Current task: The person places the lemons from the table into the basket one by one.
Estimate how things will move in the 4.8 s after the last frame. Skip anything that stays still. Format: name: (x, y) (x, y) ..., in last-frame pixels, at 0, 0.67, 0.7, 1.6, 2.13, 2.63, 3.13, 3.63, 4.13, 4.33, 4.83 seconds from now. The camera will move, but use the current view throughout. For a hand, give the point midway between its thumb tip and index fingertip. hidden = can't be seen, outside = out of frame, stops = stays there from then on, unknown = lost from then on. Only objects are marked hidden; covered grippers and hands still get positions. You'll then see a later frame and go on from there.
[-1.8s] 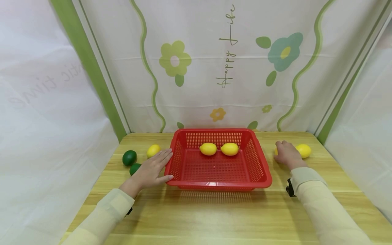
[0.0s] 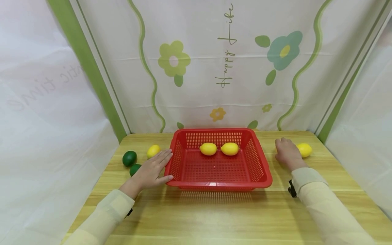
yellow lemon: hidden hidden hidden (276, 133) (268, 131) (259, 132) (251, 133) (241, 139) (235, 143) (233, 144) (231, 147)
right hand: (281, 152) (279, 147) (279, 147) (275, 137) (267, 134) (258, 135) (249, 137) (238, 142) (232, 146) (230, 147) (227, 150)

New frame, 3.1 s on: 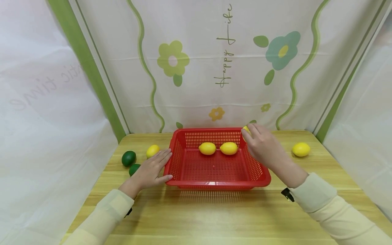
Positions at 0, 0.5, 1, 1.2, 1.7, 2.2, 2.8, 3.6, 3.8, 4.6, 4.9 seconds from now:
yellow lemon: (250, 133) (240, 139) (234, 142) (232, 144) (230, 147) (228, 150) (228, 153) (228, 155) (228, 156) (240, 172) (240, 172)
right hand: (248, 137) (237, 142) (231, 146) (229, 146) (226, 149) (224, 152) (225, 155) (224, 157) (224, 157) (225, 156) (226, 155)

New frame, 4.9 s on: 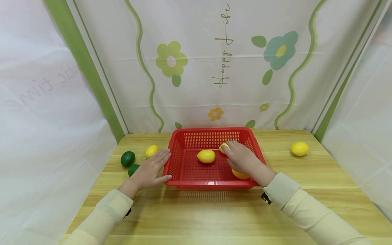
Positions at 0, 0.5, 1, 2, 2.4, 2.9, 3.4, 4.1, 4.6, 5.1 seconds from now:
right hand: (225, 155) (230, 151) (239, 144) (274, 139) (285, 140) (291, 141) (294, 144) (296, 146) stops

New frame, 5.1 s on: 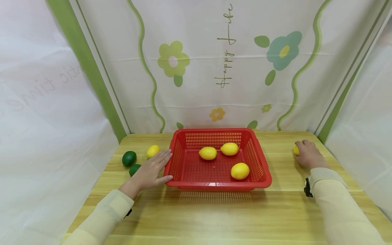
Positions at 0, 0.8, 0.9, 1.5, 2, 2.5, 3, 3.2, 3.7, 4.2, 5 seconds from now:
yellow lemon: (301, 150) (300, 150) (300, 150) (300, 148) (300, 145) (298, 141) (295, 137) (292, 136) (286, 134) (279, 135) (264, 138)
right hand: (299, 150) (300, 151) (300, 151) (299, 150) (301, 148) (300, 144) (296, 139) (293, 138) (286, 136) (278, 137) (263, 141)

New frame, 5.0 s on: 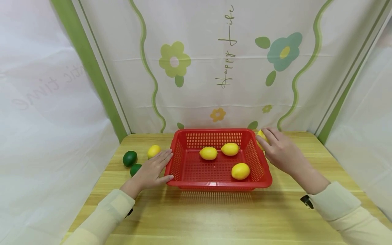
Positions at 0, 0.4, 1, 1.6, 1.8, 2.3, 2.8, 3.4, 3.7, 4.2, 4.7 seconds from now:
yellow lemon: (264, 139) (255, 141) (243, 145) (233, 148) (230, 148) (226, 150) (226, 152) (226, 153) (227, 154) (228, 154) (214, 166)
right hand: (263, 142) (255, 144) (241, 147) (231, 152) (228, 152) (224, 153) (223, 154) (222, 156) (223, 157) (224, 158) (226, 155)

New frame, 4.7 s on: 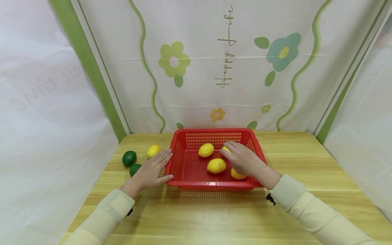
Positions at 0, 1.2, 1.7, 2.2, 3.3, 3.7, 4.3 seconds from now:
right hand: (225, 155) (229, 154) (236, 151) (245, 152) (259, 170) (261, 173) (261, 175)

